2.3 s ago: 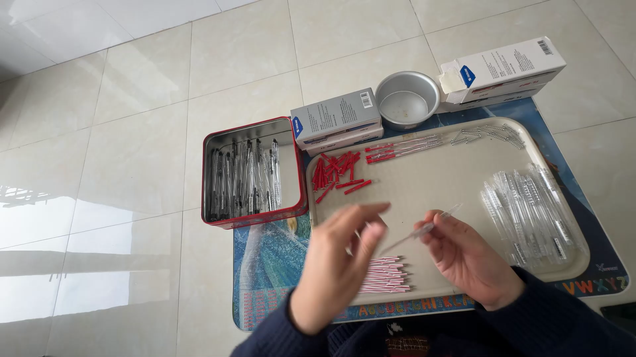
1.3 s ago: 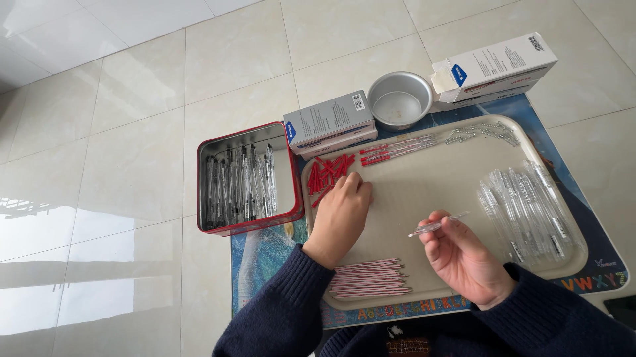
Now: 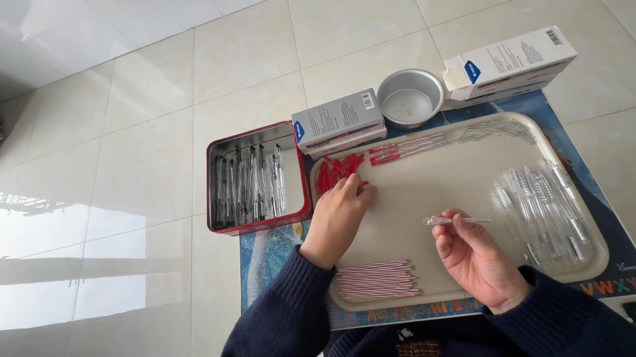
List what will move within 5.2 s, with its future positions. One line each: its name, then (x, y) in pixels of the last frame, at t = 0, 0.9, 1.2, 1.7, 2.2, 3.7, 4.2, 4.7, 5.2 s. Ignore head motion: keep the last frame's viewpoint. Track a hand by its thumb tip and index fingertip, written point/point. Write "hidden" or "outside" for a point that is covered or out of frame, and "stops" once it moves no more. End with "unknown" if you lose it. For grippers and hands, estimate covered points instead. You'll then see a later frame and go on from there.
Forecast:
clear pen barrel: (455, 220) (460, 222) (461, 222) (463, 221) (464, 222) (411, 159) (404, 162) stops
red pen clicker piece: (363, 184) (410, 212) (410, 210) (430, 217) (431, 219) (386, 168) (379, 170) stops
left hand: (362, 202)/(366, 190) (395, 214)/(388, 205) (400, 218)/(390, 207) (420, 235)/(420, 222) (423, 233)/(420, 219) (378, 174)/(376, 175) (364, 190)/(363, 183) (364, 273)/(359, 262) (368, 274)/(364, 266)
right hand: (458, 220)/(446, 217) (460, 221)/(447, 213) (457, 221)/(445, 212) (456, 221)/(443, 213) (458, 222)/(445, 213) (450, 223)/(424, 207) (456, 222)/(427, 211) stops

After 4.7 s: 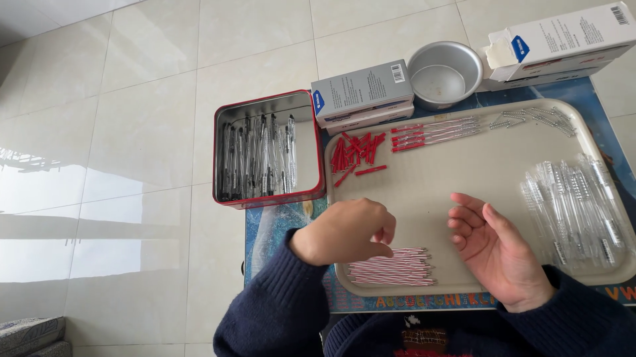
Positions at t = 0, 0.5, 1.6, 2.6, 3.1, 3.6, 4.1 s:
red-and-white pen refill: hidden hidden (391, 240) (392, 236) (433, 272) (453, 276) (447, 270)
small metal spring: hidden hidden hidden (539, 115) (522, 160) (498, 223) (485, 233)
left hand: (385, 256)/(379, 244) (386, 257)/(382, 248) (382, 249)/(378, 246) (380, 246)/(376, 244) (431, 280)/(469, 239) (445, 280)/(483, 242) (439, 274)/(474, 242)
right hand: (486, 208)/(455, 196) (486, 208)/(455, 199) (540, 126)/(542, 125) (550, 113)/(547, 118) (531, 227)/(508, 204) (507, 232)/(493, 205) (493, 246)/(482, 228)

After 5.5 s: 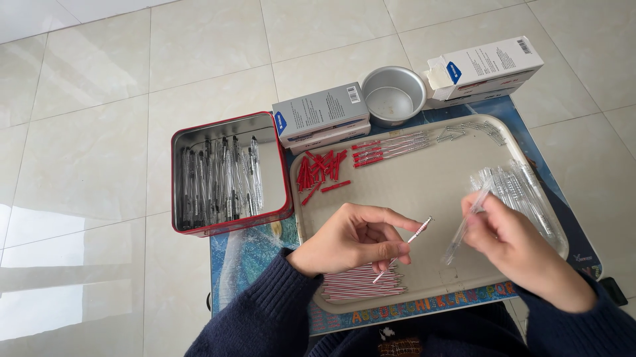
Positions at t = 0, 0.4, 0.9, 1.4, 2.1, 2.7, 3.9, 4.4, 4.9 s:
red pen clicker piece: (336, 185) (336, 185) (336, 185) (346, 186) (358, 187) (402, 199) (410, 217) (407, 226) (404, 230)
red-and-white pen refill: (402, 250) (397, 255) (391, 261) hidden hidden hidden hidden hidden hidden
clear pen barrel: (468, 221) (463, 201) (456, 214) (433, 204) (443, 199) (444, 198) (439, 209) (436, 218) (433, 218)
left hand: (402, 255)/(420, 230) (400, 257)/(418, 243) (398, 256)/(413, 247) (350, 174)/(362, 179) (339, 193)/(341, 188) (382, 200)/(386, 201) (398, 229)/(402, 207) (396, 241)/(402, 189) (394, 242)/(403, 200)
right hand: (467, 224)/(461, 222) (477, 190)/(468, 194) (469, 202)/(462, 203) (449, 199)/(438, 200) (448, 199)/(438, 199) (444, 197)/(435, 194) (431, 210)/(426, 208) (427, 221)/(418, 218) (425, 224)/(414, 220)

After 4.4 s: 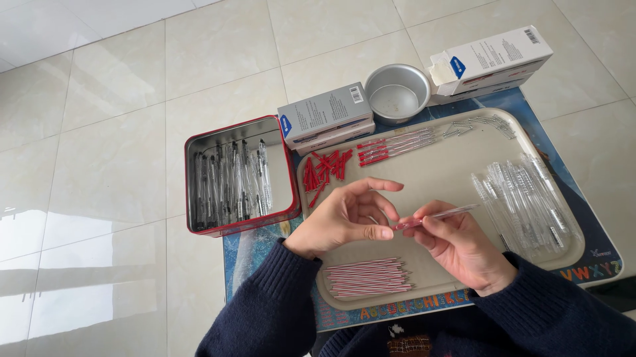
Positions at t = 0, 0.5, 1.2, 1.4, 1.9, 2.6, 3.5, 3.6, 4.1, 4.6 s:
red pen clicker piece: (408, 224) (406, 228) (404, 230) (409, 229) (406, 221) (392, 210) (373, 161) (373, 161) (366, 167) (366, 167)
clear pen barrel: (439, 215) (436, 216) (432, 216) (440, 216) (444, 221) (430, 207) (402, 150) (401, 151) (390, 158) (390, 158)
left hand: (391, 240)/(398, 188) (389, 242)/(399, 198) (386, 244)/(396, 200) (386, 241)/(395, 195) (387, 234)/(392, 190) (392, 217)/(394, 211) (366, 158)/(366, 148) (360, 170)/(362, 165) (362, 263)/(360, 249) (363, 271)/(358, 266)
right hand: (427, 219)/(419, 216) (426, 222)/(415, 219) (420, 223)/(411, 222) (433, 219)/(425, 216) (432, 219)/(417, 216) (415, 217)/(403, 197) (416, 226)/(398, 207) stops

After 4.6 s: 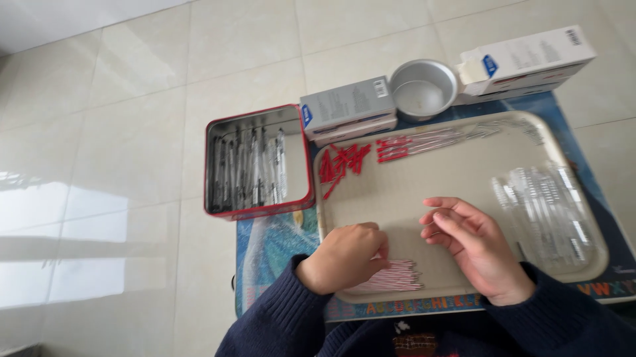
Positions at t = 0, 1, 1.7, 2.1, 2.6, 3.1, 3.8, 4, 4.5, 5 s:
red-and-white pen refill: hidden (375, 236) (397, 251) (410, 266) (410, 263) (413, 257) (402, 258) (402, 259) (399, 260) (410, 231)
small metal spring: hidden (524, 137) (473, 213) (452, 219) (450, 224) (436, 241) (428, 236) (428, 238) hidden hidden
clear pen barrel: hidden hidden hidden hidden hidden hidden hidden (475, 215) (458, 212) (434, 215)
left hand: (380, 264)/(375, 258) (377, 237)/(371, 236) (402, 257)/(416, 238) (413, 265)/(430, 246) (413, 264)/(428, 247) (412, 262)/(425, 248) (408, 257)/(418, 246) (408, 256)/(418, 247) (408, 253)/(415, 249) (378, 199)/(383, 214)
right hand: (440, 220)/(425, 204) (530, 144)/(535, 146) (472, 229)/(459, 228) (457, 229)/(444, 219) (455, 232)/(444, 225) (442, 252)/(428, 216) (483, 248)/(491, 240) (479, 212)/(466, 214) (467, 204)/(455, 203) (443, 217)/(428, 212)

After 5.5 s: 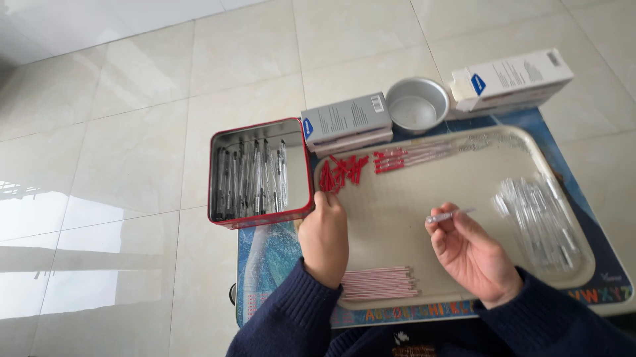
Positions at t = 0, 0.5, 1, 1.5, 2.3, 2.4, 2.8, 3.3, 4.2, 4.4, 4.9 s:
clear pen barrel: (449, 214) (446, 215) (443, 218) (443, 220) (436, 231) (437, 231) (449, 229) (446, 236) (451, 241) (442, 236) (458, 247)
red pen clicker piece: (346, 201) (367, 207) (400, 227) (399, 229) (408, 248) (410, 248) (416, 237) (412, 246) (415, 252) (414, 256) (406, 248)
left hand: (322, 214)/(325, 206) (356, 223)/(355, 221) (385, 236)/(386, 238) (384, 235)/(385, 236) (387, 233)/(406, 235) (400, 253)/(410, 234) (402, 239)/(409, 224) (403, 254)/(409, 244) (408, 261)/(412, 252) (402, 272)/(413, 243) (408, 259)/(414, 241)
right hand: (458, 218)/(445, 209) (446, 221)/(435, 211) (441, 223)/(430, 214) (440, 227)/(426, 215) (434, 240)/(419, 232) (434, 240)/(419, 232) (428, 243)/(415, 235) (425, 254)/(412, 242) (423, 260)/(411, 251) (437, 249)/(426, 240) (424, 261)/(414, 248)

